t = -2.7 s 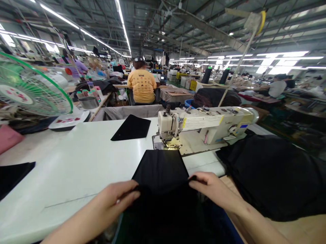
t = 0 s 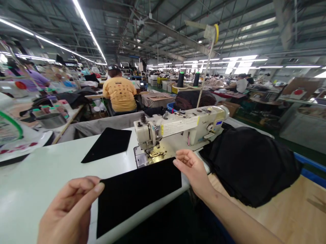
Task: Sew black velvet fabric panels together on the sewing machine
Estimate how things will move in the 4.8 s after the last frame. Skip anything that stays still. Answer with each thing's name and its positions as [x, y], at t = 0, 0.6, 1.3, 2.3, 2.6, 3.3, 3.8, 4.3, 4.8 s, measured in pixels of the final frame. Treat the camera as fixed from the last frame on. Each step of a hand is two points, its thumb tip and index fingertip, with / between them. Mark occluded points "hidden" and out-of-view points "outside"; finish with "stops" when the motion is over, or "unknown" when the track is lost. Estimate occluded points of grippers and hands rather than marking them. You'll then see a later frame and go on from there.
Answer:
black velvet panel: [139, 193] [127, 218] [133, 198] [127, 163] [123, 154] [111, 154] [114, 152] stops
black velvet panel: hidden hidden hidden hidden hidden [233, 159] [215, 186] [161, 191] [156, 182]
left hand: [100, 184]/[89, 188] [138, 163]/[139, 162] [144, 157]/[144, 155] [148, 177]/[153, 172] [145, 165]/[149, 160] [134, 170]/[138, 161] [173, 191]/[174, 162] [159, 165]/[164, 161] [122, 167]/[122, 169]
right hand: [173, 161]/[176, 156] [161, 213]/[160, 207] [166, 201]/[160, 206] [155, 171]/[151, 173] [151, 163]/[149, 164] [234, 165]/[237, 168] [205, 175]/[209, 174] [175, 192]/[174, 154] [176, 160]/[174, 157]

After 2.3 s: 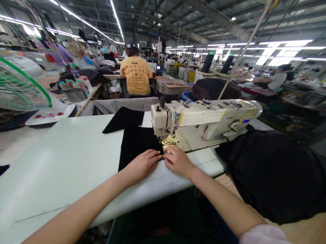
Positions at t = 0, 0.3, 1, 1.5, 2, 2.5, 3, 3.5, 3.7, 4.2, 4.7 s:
black velvet panel: [139, 146] [136, 136] [126, 133] [128, 132] stops
black velvet panel: hidden hidden [257, 164] [248, 196] [184, 190] [175, 176] [144, 120] [148, 193] [148, 187] [142, 171] [143, 183]
left hand: [158, 163]/[163, 159] [156, 150]/[160, 147] [146, 153]/[150, 145] [189, 187]/[197, 157] [181, 158]/[188, 154] [138, 151]/[138, 152] unknown
right hand: [166, 158]/[162, 159] [163, 150]/[160, 150] [256, 170]/[260, 175] [236, 180]/[238, 180] [211, 201]/[202, 149] [203, 156]/[199, 151] [260, 156]/[268, 144] [185, 206]/[185, 215] [174, 182]/[184, 192] [161, 153]/[162, 154] [173, 162]/[173, 158]

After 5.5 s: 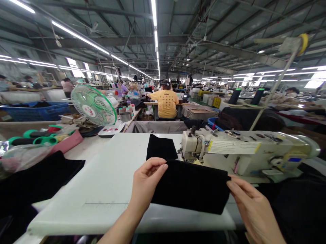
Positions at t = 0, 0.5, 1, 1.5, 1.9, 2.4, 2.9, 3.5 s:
black velvet panel: [190, 188] [192, 189] [194, 186] [198, 188] [171, 183] [170, 207] [171, 197] [171, 186]
right hand: [228, 182]/[228, 178] [229, 183]/[229, 181] [232, 178]/[231, 177] [235, 177]/[235, 178] [218, 216]/[220, 209] [204, 229]/[197, 233] [203, 217]/[197, 219] [204, 220]/[195, 214]

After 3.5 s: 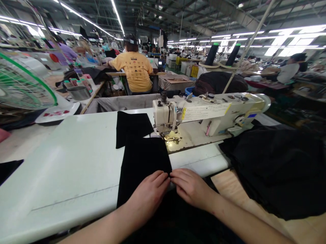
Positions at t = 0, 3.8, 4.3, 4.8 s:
black velvet panel: [144, 165] [117, 132] [120, 130] [123, 128]
left hand: [164, 189]/[172, 187] [141, 141]/[143, 138] [150, 131]/[149, 128] [147, 131]/[146, 126]

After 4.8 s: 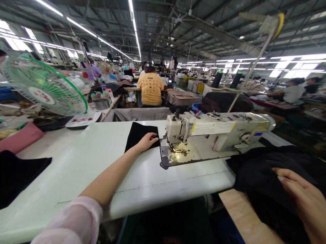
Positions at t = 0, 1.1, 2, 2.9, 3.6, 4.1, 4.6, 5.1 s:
black velvet panel: [140, 136] [137, 134] [133, 120] hidden hidden hidden hidden hidden
black velvet panel: [267, 190] hidden [261, 190] [213, 185] [183, 168] [128, 176] [152, 197] [149, 175]
left hand: [159, 140]/[158, 136] [158, 144]/[154, 134] [166, 152]/[167, 148] [200, 194]/[196, 158] [156, 141]/[159, 140] unknown

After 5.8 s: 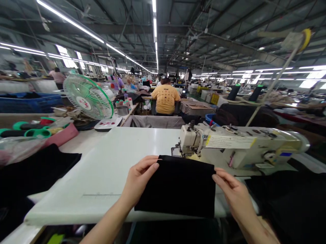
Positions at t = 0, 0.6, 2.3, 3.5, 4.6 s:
black velvet panel: [179, 187] [191, 186] [172, 179] [169, 188] [168, 158]
left hand: [159, 165]/[162, 165] [164, 160]/[161, 159] [148, 156]/[133, 162] [183, 158]/[183, 156] [186, 185]/[189, 179]
right hand: [214, 177]/[212, 177] [225, 175]/[224, 170] [213, 188]/[215, 188] [200, 208]/[194, 208] [193, 181]/[187, 178]

